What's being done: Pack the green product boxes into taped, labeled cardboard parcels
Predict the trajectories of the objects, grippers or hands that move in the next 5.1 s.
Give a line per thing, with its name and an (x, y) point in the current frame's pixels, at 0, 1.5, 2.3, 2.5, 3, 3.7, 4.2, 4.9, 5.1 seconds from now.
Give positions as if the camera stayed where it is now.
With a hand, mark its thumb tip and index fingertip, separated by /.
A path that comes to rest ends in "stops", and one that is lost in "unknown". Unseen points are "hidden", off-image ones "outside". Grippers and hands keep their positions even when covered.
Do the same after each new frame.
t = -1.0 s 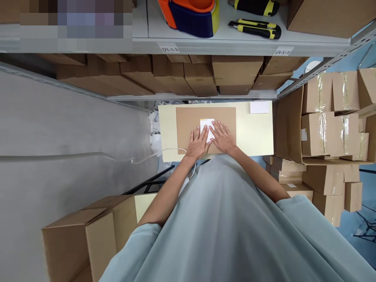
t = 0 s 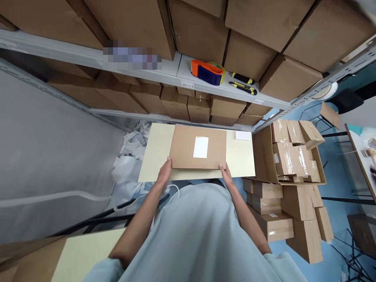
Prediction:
labeled cardboard parcel: (199, 147) outside (298, 228) (293, 211) (285, 192) (249, 193) stops
left hand: (167, 157)/(171, 159) (287, 277)/(277, 253) (287, 228)/(279, 221) (283, 218)/(279, 212) (280, 200)/(277, 198) (294, 204)/(287, 199) (280, 247)/(271, 224) outside outside
right hand: (221, 163)/(224, 157) outside (319, 239)/(321, 235) (309, 212)/(312, 210) unknown

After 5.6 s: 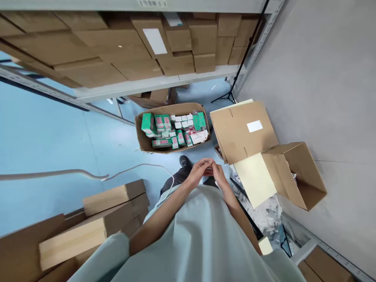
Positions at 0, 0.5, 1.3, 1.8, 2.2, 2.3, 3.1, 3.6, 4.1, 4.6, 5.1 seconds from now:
green product box: (148, 123) (148, 123) (148, 123) (148, 123) (148, 123) (143, 121) (173, 151) (178, 161) (209, 211) (233, 262) outside
left hand: (212, 161)/(211, 163) (166, 152)/(168, 154) (165, 149)/(168, 150) (168, 136)/(170, 138) (143, 129)/(128, 132) (142, 126)/(130, 128) (157, 152)/(157, 152) (163, 161)/(167, 162) (209, 215)/(206, 215) (243, 268)/(234, 263) outside
right hand: (210, 158)/(201, 166) (168, 153)/(170, 164) (172, 153)/(173, 158) (169, 139)/(172, 143) unknown

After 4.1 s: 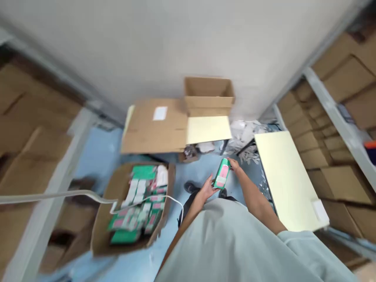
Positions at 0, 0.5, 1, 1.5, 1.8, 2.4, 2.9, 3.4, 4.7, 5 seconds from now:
green product box: (222, 174) (260, 163) (276, 159) (290, 158) (293, 158) (289, 158) (292, 154) (294, 149) (302, 156) (301, 157)
left hand: (214, 173)/(217, 176) (258, 155)/(257, 161) (277, 148)/(274, 155) (293, 154)/(290, 160) (298, 152)/(296, 157) (295, 150)/(296, 154) (300, 142)/(297, 142) (299, 137)/(299, 141) (310, 143)/(307, 145) (308, 143)/(309, 149)
right hand: (224, 156)/(224, 157) (284, 154)/(280, 157) (309, 156)/(302, 157) (323, 156)/(318, 157) (324, 155)/(321, 154) (324, 150)/(317, 150) (330, 141)/(326, 143) (334, 140)/(326, 142) (349, 144)/(343, 147) (351, 147)/(343, 150)

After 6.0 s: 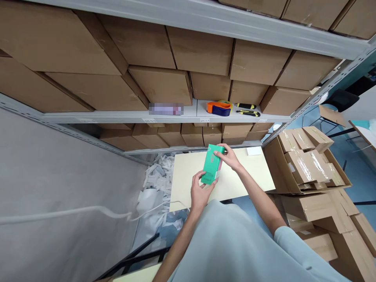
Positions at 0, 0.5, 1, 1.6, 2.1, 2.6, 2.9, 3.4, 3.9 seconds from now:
green product box: (212, 164) (215, 168) (204, 179) (212, 152) (210, 167) (204, 166) (194, 168) (182, 170) (182, 169)
left hand: (215, 180)/(205, 173) (208, 177)/(208, 178) (189, 165)/(205, 169) (201, 173)/(194, 163) (215, 173)/(212, 165) (195, 182)/(192, 177) (183, 182)/(182, 180) (179, 180)/(176, 180) (169, 188)/(168, 189)
right hand: (214, 152)/(217, 147) (215, 158)/(216, 151) (203, 196)/(199, 183) (226, 140)/(225, 143) unknown

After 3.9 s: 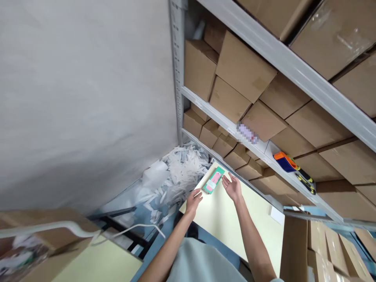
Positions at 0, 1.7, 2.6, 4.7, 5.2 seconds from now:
foldable cardboard carton: hidden hidden hidden (270, 230) (266, 239)
right hand: (231, 177)/(229, 174) outside unknown

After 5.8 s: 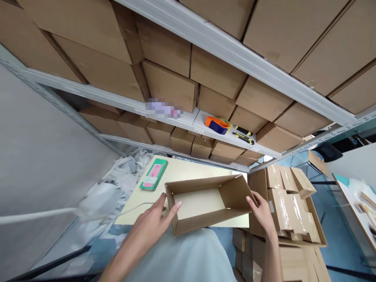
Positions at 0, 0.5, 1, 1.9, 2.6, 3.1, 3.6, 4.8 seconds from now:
foldable cardboard carton: (209, 202) (212, 191) (217, 199) (219, 197) (216, 198) (202, 190) (199, 188) (179, 202)
orange and blue tape dispenser: (217, 125) (217, 125) (217, 125) (217, 125) (217, 125) (217, 125) (217, 125) (213, 141)
left hand: (175, 204)/(172, 194) (176, 183)/(180, 173) (181, 198)/(191, 182) (206, 185)/(205, 174) (200, 188)/(197, 178) (184, 181)/(181, 172) (181, 175)/(182, 169) (201, 165)/(204, 161)
right hand: (249, 196)/(248, 193) (244, 196)/(242, 199) (243, 198)/(244, 202) (248, 189)/(253, 185) (245, 200)/(245, 202) (227, 190)/(229, 191) (227, 186)/(228, 190) (211, 150)/(210, 145)

